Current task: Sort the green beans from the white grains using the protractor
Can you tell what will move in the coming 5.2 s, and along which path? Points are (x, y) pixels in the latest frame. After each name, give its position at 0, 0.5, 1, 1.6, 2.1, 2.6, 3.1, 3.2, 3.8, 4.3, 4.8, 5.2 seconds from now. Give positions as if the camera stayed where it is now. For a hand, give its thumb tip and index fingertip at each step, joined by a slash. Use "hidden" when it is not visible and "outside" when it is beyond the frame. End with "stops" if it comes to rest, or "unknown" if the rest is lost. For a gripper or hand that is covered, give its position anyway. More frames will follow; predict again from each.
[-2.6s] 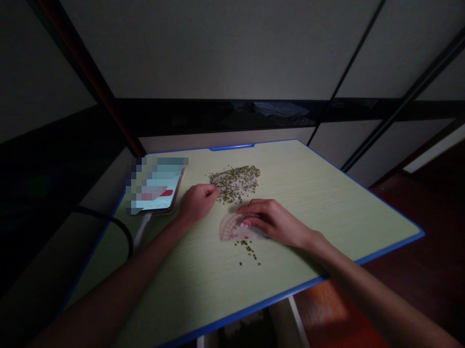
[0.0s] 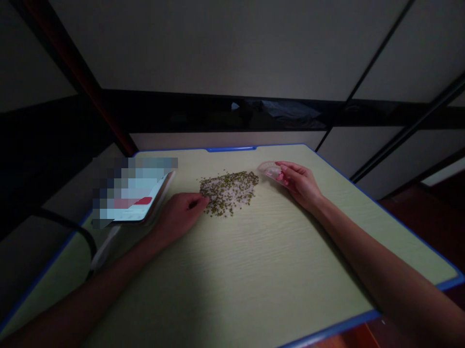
pink transparent protractor: (272, 172) (247, 192) (236, 200) (258, 187) (264, 186) (246, 205) (255, 194) (264, 189) (281, 183) (278, 188) (287, 180) (280, 191)
right hand: (279, 167)/(277, 165) (250, 196)/(247, 184) (243, 206)/(237, 195) (264, 188)/(259, 181) (269, 187)/(265, 178) (253, 206)/(245, 195) (259, 197)/(253, 186) (264, 190)/(258, 180) (281, 184)/(276, 175) (281, 190)/(273, 182) (291, 181)/(284, 172) (282, 192)/(273, 184)

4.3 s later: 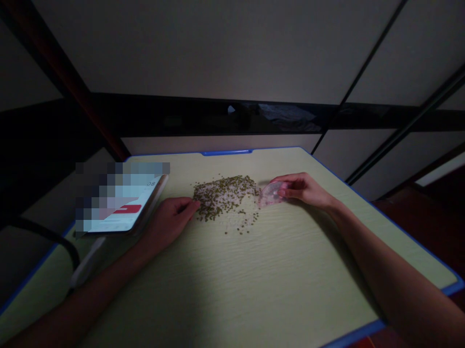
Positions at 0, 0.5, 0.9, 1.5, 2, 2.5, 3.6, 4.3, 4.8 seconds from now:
pink transparent protractor: (274, 193) (283, 185) (276, 196) (276, 191) (281, 183) (273, 197) (267, 200) stops
right hand: (277, 195)/(269, 186) (287, 186)/(280, 176) (278, 197)/(269, 189) (282, 193)/(273, 182) (286, 184)/(281, 173) (278, 197)/(268, 189) (273, 197)/(264, 190) (274, 202)/(264, 192) (271, 199)/(262, 191)

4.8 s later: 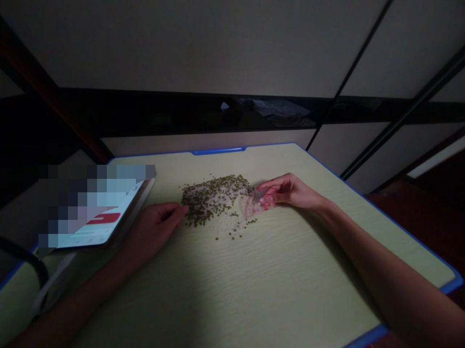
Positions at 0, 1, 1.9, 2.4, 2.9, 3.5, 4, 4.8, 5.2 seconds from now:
pink transparent protractor: (258, 202) (261, 206) (256, 209) (254, 214) (254, 208) (250, 204) (254, 208) (252, 213) (251, 217)
right hand: (265, 201)/(255, 192) (269, 207)/(257, 197) (265, 209)/(253, 199) (262, 214)/(250, 203) (261, 208)/(250, 198) (257, 206)/(245, 194) (262, 210)/(249, 199) (261, 213)/(249, 202) (261, 216)/(248, 204)

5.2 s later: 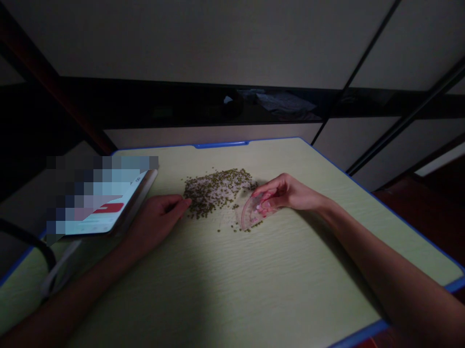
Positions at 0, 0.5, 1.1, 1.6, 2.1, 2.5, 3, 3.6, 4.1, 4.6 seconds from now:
pink transparent protractor: (254, 210) (252, 206) (251, 208) (251, 212) (245, 208) (231, 215) (221, 241) (244, 210) (272, 219) (252, 241)
small bunch of green beans: (246, 228) (248, 227) (248, 227) (247, 230) (247, 230) (247, 230) (241, 247) (251, 253) (251, 253) (248, 260)
right hand: (264, 209)/(250, 197) (260, 207)/(247, 195) (260, 208)/(246, 197) (261, 211)/(248, 199) (253, 208)/(241, 198) (242, 215)/(229, 202) (228, 242)/(214, 228) (250, 216)/(245, 197) (281, 223)/(281, 211) (262, 247)/(268, 236)

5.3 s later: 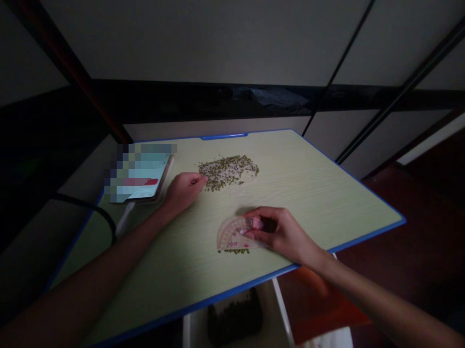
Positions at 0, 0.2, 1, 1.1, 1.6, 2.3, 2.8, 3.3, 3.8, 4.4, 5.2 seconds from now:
pink transparent protractor: (237, 234) (234, 245) (234, 267) (234, 268) (233, 269) (207, 270) (208, 277) (211, 281) (217, 275) (278, 169) (266, 158)
small bunch of green beans: (235, 251) (235, 264) (238, 287) (238, 288) hidden hidden hidden hidden hidden hidden hidden
right hand: (245, 236)/(242, 224) (241, 244)/(235, 231) (243, 266)/(233, 249) (243, 267)/(233, 250) (242, 269)/(233, 253) (213, 268)/(206, 256) (214, 276)/(208, 262) (219, 278)/(212, 263) (226, 273)/(219, 260) (283, 168)/(284, 162) (267, 157)/(264, 155)

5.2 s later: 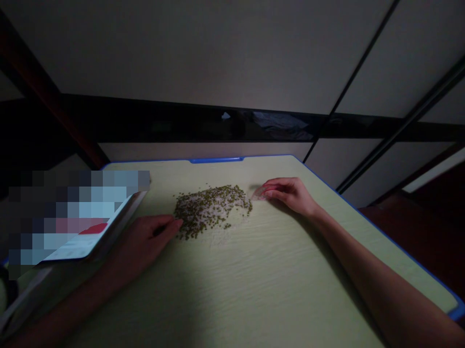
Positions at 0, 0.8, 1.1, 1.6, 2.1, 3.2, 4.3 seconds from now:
right hand: (265, 193)/(262, 190) (270, 197)/(267, 193) (268, 196)/(265, 191) (271, 201)/(267, 195) (270, 199)/(265, 194) (268, 198)/(263, 195) (267, 204)/(262, 199)

